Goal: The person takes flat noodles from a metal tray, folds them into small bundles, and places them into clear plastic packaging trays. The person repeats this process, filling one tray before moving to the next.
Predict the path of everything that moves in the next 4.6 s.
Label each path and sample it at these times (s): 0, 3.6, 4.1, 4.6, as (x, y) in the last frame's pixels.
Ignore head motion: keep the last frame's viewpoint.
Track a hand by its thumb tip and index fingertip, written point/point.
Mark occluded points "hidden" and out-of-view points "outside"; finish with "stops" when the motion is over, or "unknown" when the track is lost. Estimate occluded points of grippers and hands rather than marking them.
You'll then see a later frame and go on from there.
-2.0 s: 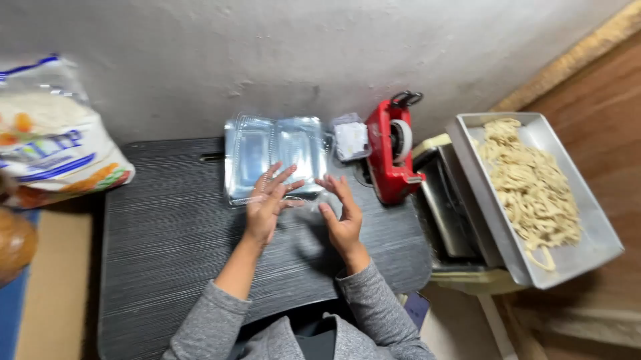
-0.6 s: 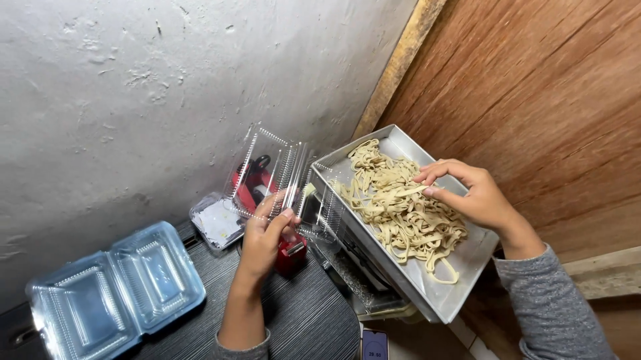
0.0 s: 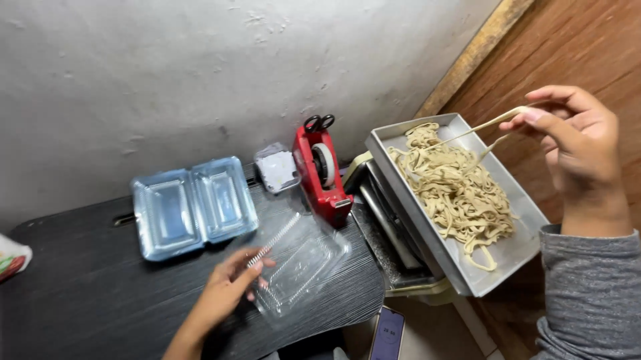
clear plastic clamshell tray: (295, 262) (251, 307) stops
flat noodle strands: (491, 122) (338, 149) (188, 260) (234, 246)
right hand: (527, 111)/(531, 96) (336, 246)/(317, 241) (363, 235)/(318, 261) (361, 228)/(312, 217)

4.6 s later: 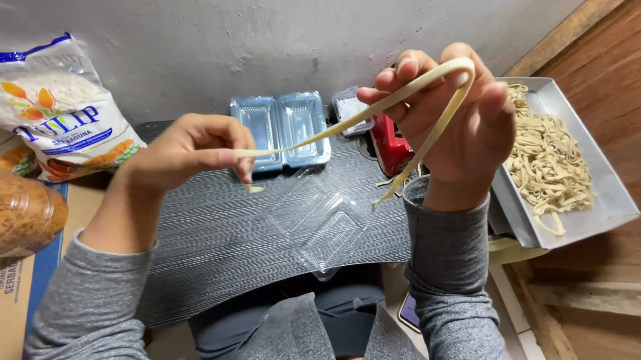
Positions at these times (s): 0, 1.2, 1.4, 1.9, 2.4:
flat noodle strands: (361, 116) (388, 88) (374, 114) (377, 94) (385, 129)
left hand: (238, 159)/(241, 166) (365, 81)/(386, 96) (353, 99)/(352, 132) (375, 88)/(393, 99) (364, 126)/(396, 131)
right hand: (498, 90)/(447, 86) (413, 105)/(403, 124) (415, 113)/(405, 132) (372, 133)/(365, 147) (436, 141)/(441, 130)

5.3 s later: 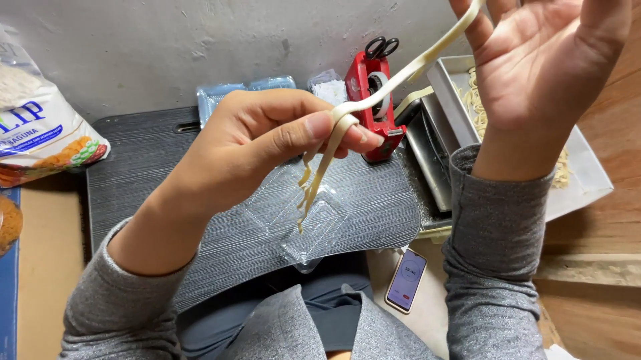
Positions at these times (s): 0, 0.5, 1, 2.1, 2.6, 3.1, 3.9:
flat noodle strands: (339, 125) (354, 170) (364, 143) (351, 132) (356, 138) (343, 121) (368, 126)
left hand: (328, 126)/(359, 140) (364, 167)/(373, 183) (357, 143)/(380, 152) (345, 128)/(378, 131) (357, 134)/(387, 139) (344, 110)/(378, 118) (362, 123)/(393, 132)

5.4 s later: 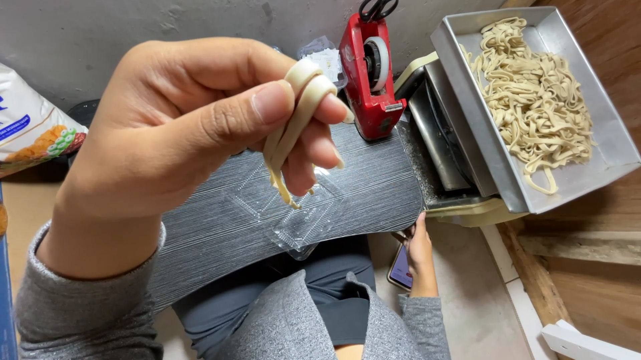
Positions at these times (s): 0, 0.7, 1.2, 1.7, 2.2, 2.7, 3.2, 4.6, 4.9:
flat noodle strands: (301, 105) (328, 153) (322, 153) (324, 170) (336, 191) (349, 192) (317, 209) (295, 203) (280, 221)
flat noodle strands: hidden hidden hidden hidden hidden hidden (379, 188) (437, 207) (432, 215)
left hand: (285, 101)/(332, 115) (332, 159)/(349, 179) (324, 166)/(320, 188) (329, 186)/(312, 204) (334, 190)/(325, 222) (349, 199)/(344, 223) (349, 196)/(356, 217) (289, 222)/(302, 226) (274, 228)/(286, 229)
right hand: (420, 213)/(406, 217) (397, 142)/(350, 172) (332, 145)/(339, 169) (336, 168)/(348, 190) (339, 190)/(354, 206) (361, 192)/(367, 211) (388, 181)/(383, 199) (558, 203)/(541, 221) (539, 221)/(538, 227)

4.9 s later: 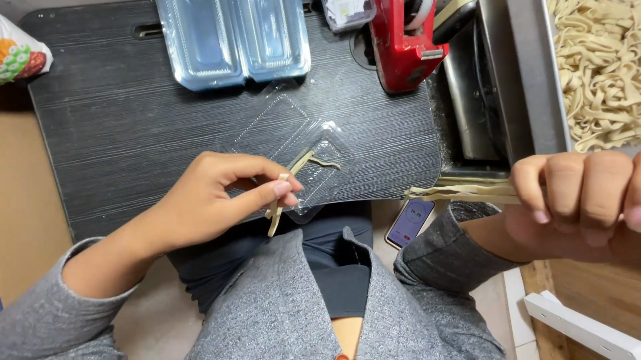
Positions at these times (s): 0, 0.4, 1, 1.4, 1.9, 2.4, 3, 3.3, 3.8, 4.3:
flat noodle strands: (290, 178) (294, 194) (294, 194) (312, 168) (314, 167) (323, 155) (342, 194) (364, 153) (358, 143) (353, 140)
flat noodle strands: (481, 191) (467, 190) (474, 188) (467, 191) (447, 193) (442, 199) (437, 207) (408, 196) (376, 185) (380, 182)
left hand: (286, 188)/(298, 190) (337, 156)/(353, 133) (294, 249)/(308, 260) (295, 200)/(300, 194) (288, 222)/(292, 198) (302, 195)/(298, 200) (353, 208)/(343, 194) (378, 162)/(377, 157) (358, 148)/(364, 142) (333, 151)/(340, 144)
right hand: (635, 219)/(629, 226) (629, 209)/(622, 218) outside/(613, 207) outside/(588, 211) (587, 173)/(544, 195) (571, 175)/(533, 199) (535, 181)/(510, 203) (439, 181)/(430, 200) (382, 158)/(380, 173) (403, 157)/(398, 174)

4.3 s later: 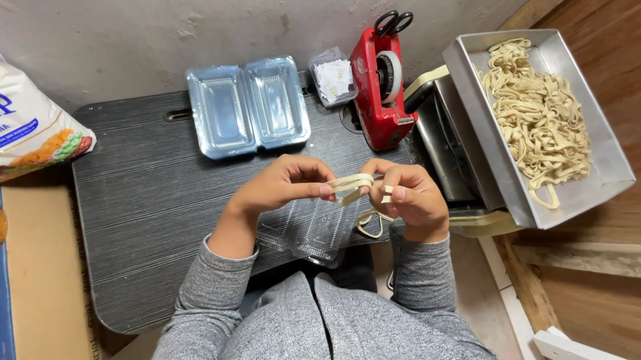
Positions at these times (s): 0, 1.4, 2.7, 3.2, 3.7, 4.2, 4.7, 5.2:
flat noodle strands: (349, 184) (347, 190) (360, 177) (329, 214) (330, 213) (339, 203) (357, 200) (336, 208)
flat noodle strands: (375, 215) (395, 213) (398, 221) (396, 222) (392, 221) (393, 223) (366, 228) (362, 225)
left hand: (333, 193)/(338, 187) (356, 193)/(341, 193) (362, 180)/(347, 175) (318, 254)/(315, 244) (319, 244)/(315, 237) (338, 213)/(331, 208) (357, 204)/(347, 197) (322, 247)/(317, 244)
right hand: (390, 193)/(388, 208) (438, 211)/(433, 225) (455, 220)/(448, 234) (454, 220)/(448, 234) (452, 221)/(446, 236) (453, 224)/(447, 239) (374, 204)/(374, 221) (360, 183)/(364, 199)

